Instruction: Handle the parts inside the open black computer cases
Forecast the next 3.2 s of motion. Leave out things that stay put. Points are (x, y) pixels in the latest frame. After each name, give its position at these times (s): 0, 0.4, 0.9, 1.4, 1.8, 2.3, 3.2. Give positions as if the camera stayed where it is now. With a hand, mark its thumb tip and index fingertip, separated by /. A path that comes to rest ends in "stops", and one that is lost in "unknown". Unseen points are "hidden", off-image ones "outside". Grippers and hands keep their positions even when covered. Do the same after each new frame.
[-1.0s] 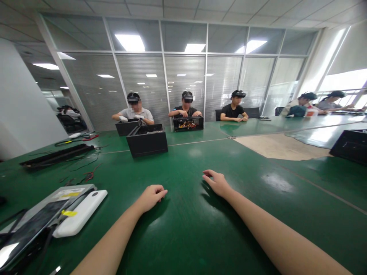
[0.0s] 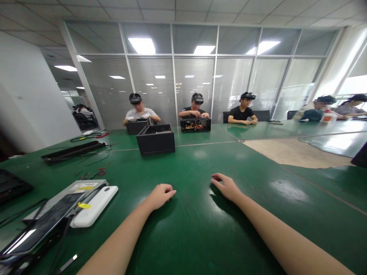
black computer case with round fan and yellow-labelled power supply: (361, 157) (361, 157) (361, 157) (361, 157) (361, 157) (281, 162) (200, 199)
left hand: (176, 191)/(173, 198) (176, 191)/(172, 198) (177, 189)/(173, 199) (177, 188)/(172, 198) (178, 188)/(172, 197) (177, 188)/(173, 198) (152, 157)/(157, 162)
right hand: (214, 181)/(212, 177) (215, 180)/(213, 177) (215, 180)/(213, 177) (211, 186)/(208, 180) (200, 196)/(197, 187) (235, 152)/(243, 147) (254, 186)/(255, 191)

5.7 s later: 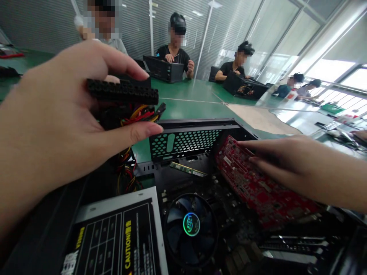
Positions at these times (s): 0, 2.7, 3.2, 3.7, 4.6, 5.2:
black computer case with round fan and yellow-labelled power supply: (186, 206) (186, 206) (173, 161) (206, 163) (112, 62) (112, 62)
red graphics card: (258, 186) hidden (205, 123) (205, 123) hidden hidden
colored power cable bundle with black connector: hidden (166, 138) (153, 133) hidden hidden hidden

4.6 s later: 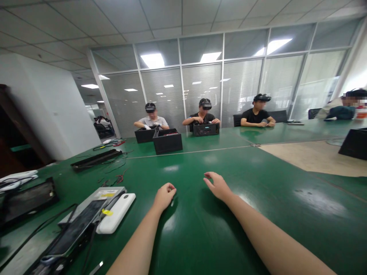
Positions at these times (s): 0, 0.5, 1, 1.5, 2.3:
black computer case with wide drive bay panel: (354, 144) (354, 144) (354, 144) (354, 144) (322, 181)
left hand: (176, 190)/(175, 191) (179, 195)/(178, 194) stops
right hand: (206, 180)/(205, 177) (224, 199)/(221, 197) (226, 197)/(224, 196) (225, 202)/(223, 199) (245, 162)/(257, 159)

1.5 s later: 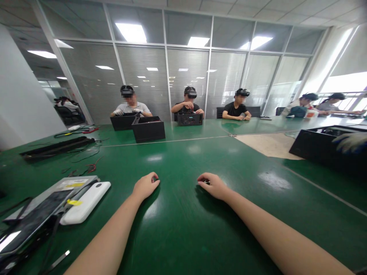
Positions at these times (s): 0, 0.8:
black computer case with wide drive bay panel: (330, 149) (274, 161)
right hand: (200, 183)/(198, 182) (220, 148)/(230, 145)

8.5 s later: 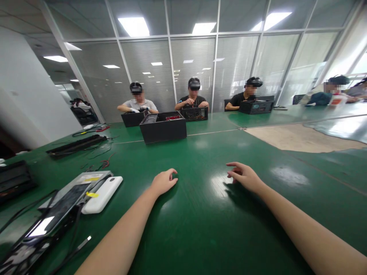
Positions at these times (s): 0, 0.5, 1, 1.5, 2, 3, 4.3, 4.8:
right hand: (229, 173)/(227, 166) (225, 177)/(223, 177) (226, 177)/(224, 177) (225, 177)/(224, 178) stops

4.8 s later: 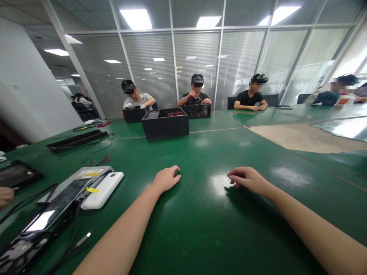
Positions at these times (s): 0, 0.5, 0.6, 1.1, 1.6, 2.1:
black computer case with teal parts: (341, 116) (341, 116) (341, 116) (341, 116) (341, 116) (320, 152)
right hand: (231, 178)/(228, 179) (231, 178)/(228, 178) (231, 177)/(228, 178) (231, 177)/(229, 179) (211, 168)/(216, 150) (249, 138)/(261, 132)

